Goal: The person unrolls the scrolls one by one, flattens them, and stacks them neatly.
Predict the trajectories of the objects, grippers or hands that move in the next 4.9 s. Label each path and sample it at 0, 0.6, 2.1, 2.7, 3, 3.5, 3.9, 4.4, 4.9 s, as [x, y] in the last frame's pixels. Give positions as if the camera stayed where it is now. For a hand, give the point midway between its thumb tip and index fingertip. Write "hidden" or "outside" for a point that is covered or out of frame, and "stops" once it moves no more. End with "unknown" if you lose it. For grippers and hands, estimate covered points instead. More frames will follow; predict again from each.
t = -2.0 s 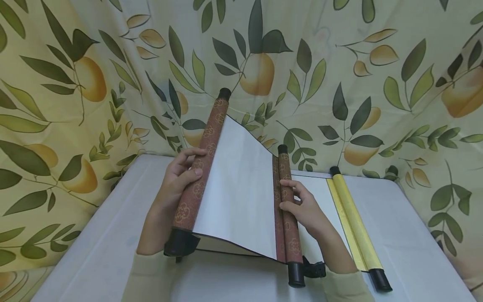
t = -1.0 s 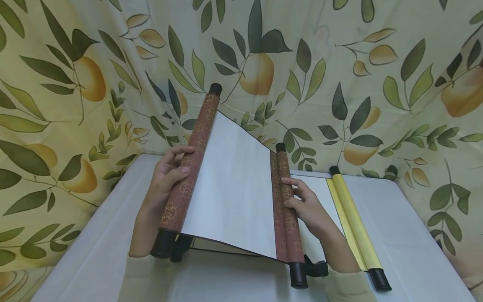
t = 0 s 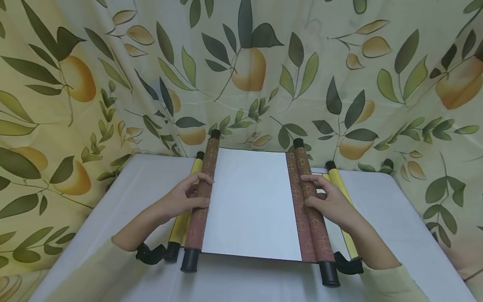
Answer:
red-bordered scroll with black end caps: [252, 202] [251, 205] [251, 207] [248, 208] stops
left hand: [219, 192] [215, 201] [206, 200] [202, 200] [201, 201] [198, 199] [196, 199] stops
right hand: [312, 190] [315, 189] [321, 191] [322, 191] [324, 192] [324, 191] [323, 192] [326, 193] [329, 193]

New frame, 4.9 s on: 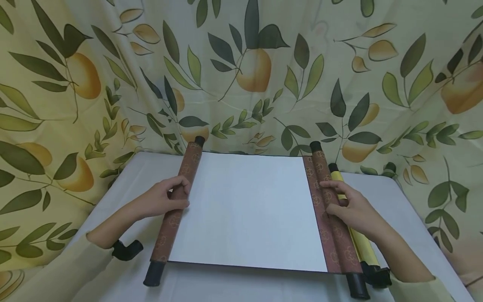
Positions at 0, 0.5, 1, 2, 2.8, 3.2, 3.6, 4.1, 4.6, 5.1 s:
red-bordered scroll with black end caps: [248, 211] [248, 211] [247, 213] [248, 213] [248, 215] [247, 216] [246, 217] [247, 218] stops
left hand: [197, 198] [194, 199] [192, 199] [187, 197] [183, 197] [178, 195] [179, 197] [173, 195] [168, 196] [163, 195]
right hand: [332, 195] [333, 196] [333, 196] [337, 198] [342, 201] [344, 202] [344, 203] [346, 205] [348, 206] [342, 209]

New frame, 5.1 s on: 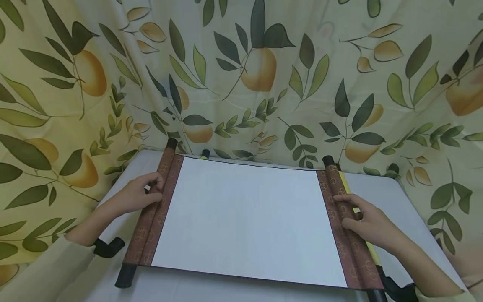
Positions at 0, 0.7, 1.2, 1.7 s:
red-bordered scroll with black end caps: [249, 219] [243, 215] [245, 210] [244, 206]
left hand: [168, 193] [172, 190] [178, 185] [180, 182]
right hand: [345, 209] [333, 208] [331, 204] [329, 201]

